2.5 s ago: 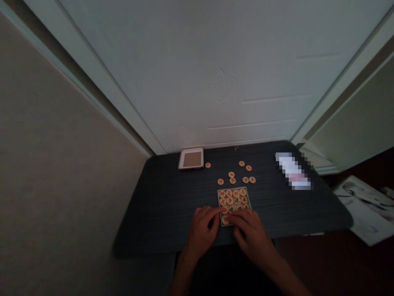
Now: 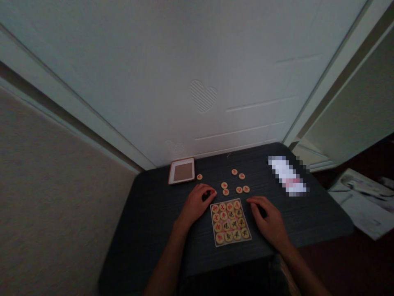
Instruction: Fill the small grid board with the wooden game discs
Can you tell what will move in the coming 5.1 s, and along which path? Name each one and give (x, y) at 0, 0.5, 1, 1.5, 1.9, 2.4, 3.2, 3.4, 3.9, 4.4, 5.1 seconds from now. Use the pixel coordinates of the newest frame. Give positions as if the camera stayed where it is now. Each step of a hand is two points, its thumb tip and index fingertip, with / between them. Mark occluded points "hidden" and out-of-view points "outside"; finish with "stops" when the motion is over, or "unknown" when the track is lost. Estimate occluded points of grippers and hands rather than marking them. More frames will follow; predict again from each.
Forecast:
round wooden game disc: (199, 177) (202, 178) (213, 183) (214, 186) stops
round wooden game disc: (239, 190) (239, 190) (239, 190) (239, 190) (239, 190) (230, 191) stops
round wooden game disc: (246, 189) (246, 189) (246, 190) (246, 190) (246, 191) (242, 190) (235, 189) stops
round wooden game disc: (234, 172) (234, 172) (234, 172) (234, 172) (234, 172) (234, 172) (234, 172) (234, 172) (234, 174) (235, 177) (233, 183)
round wooden game disc: (241, 176) (241, 176) (241, 176) (241, 176) (241, 176) (241, 176) (232, 182) (228, 183) stops
left hand: (215, 194)/(216, 193) (206, 189)/(208, 182) (214, 193)/(216, 188) (215, 195)/(217, 189) (213, 194)/(214, 188) (213, 195)/(214, 189) (212, 193)/(215, 188) (212, 192)/(215, 188) (211, 192)/(215, 188) (213, 193)/(215, 188) (215, 199)/(215, 188)
right hand: (253, 206)/(248, 202) (254, 205)/(248, 202) (247, 197)/(241, 192) (225, 192)/(221, 187) (247, 190)/(243, 183) (234, 195)/(230, 193) (244, 185)/(233, 183) (240, 186)/(227, 186) (234, 185)/(221, 184) (245, 183)/(233, 179) (244, 189)/(232, 184)

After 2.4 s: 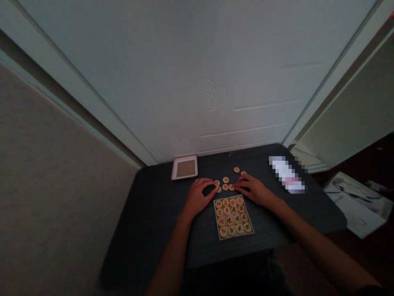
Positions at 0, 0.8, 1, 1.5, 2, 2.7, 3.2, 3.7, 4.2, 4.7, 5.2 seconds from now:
round wooden game disc: (236, 169) (236, 169) (236, 169) (236, 172) (236, 174) (235, 180) stops
round wooden game disc: (243, 173) (235, 179) (231, 180) stops
right hand: (237, 191)/(232, 190) (245, 182)/(235, 180) (242, 183)/(230, 183) (236, 182)/(224, 181) (246, 180)/(235, 176) (245, 186)/(235, 181) (237, 192)/(233, 181) (236, 188)/(233, 179) (242, 183)/(238, 180) (246, 190)/(239, 186) (228, 177)/(225, 176)

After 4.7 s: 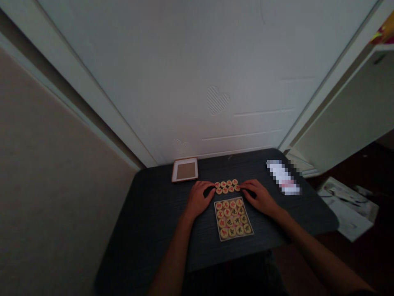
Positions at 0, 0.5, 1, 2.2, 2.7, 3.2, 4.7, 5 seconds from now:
round wooden game disc: (218, 185) (218, 185) (219, 170) (236, 212) stops
right hand: (245, 192)/(239, 188) (228, 178)/(225, 178) (219, 170)/(219, 170) (240, 221)/(236, 218) (242, 222)/(236, 216) (242, 225)/(234, 217) (227, 178)/(225, 178) (232, 182)/(230, 180)

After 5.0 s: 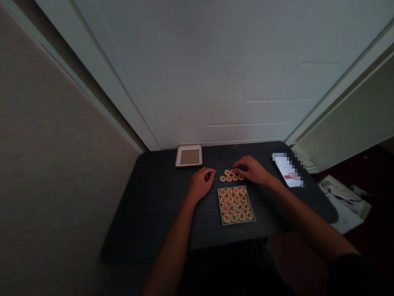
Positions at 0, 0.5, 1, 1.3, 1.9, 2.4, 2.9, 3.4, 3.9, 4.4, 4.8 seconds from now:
round wooden game disc: (235, 178) (244, 183) (255, 187) (257, 186) (253, 180) (252, 192) (234, 209) stops
right hand: (235, 170)/(233, 169) (252, 187)/(242, 184) (256, 192)/(254, 189) (257, 189)/(253, 184) (252, 183)/(249, 177) (250, 194)/(249, 190) (236, 210)/(232, 210) (239, 215)/(232, 212) (241, 218)/(232, 213) (246, 178)/(244, 173) (245, 179)/(244, 175)

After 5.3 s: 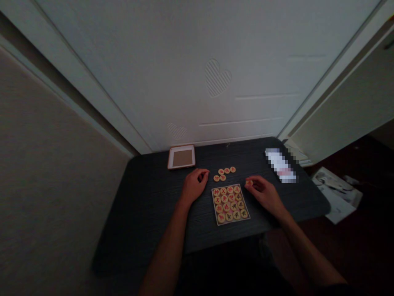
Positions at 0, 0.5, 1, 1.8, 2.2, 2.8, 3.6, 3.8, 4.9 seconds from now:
round wooden game disc: (249, 183) (240, 193) (239, 197) stops
round wooden game disc: (233, 169) (233, 169) (233, 169) (233, 170) (237, 170) (247, 186) (239, 199) (237, 204) (234, 205)
right hand: (247, 186)/(246, 181) (245, 197)/(239, 192) (244, 197)/(240, 197) (235, 172)/(231, 168) (238, 172)/(235, 168) (247, 190)/(243, 181) (241, 205)/(238, 201) (238, 211)/(238, 208) (239, 213)/(232, 207)

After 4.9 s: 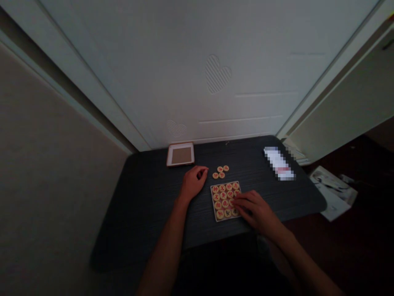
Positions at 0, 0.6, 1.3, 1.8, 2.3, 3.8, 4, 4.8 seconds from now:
round wooden game disc: (226, 168) (226, 168) (226, 168) (229, 167) (240, 191) (227, 213) stops
right hand: (238, 210)/(231, 203) (240, 209)/(238, 207) (230, 168)/(226, 165) (229, 171)/(226, 167) (241, 196)/(241, 191) (229, 171)/(226, 169) (222, 169)/(220, 167) (216, 179)/(214, 180)

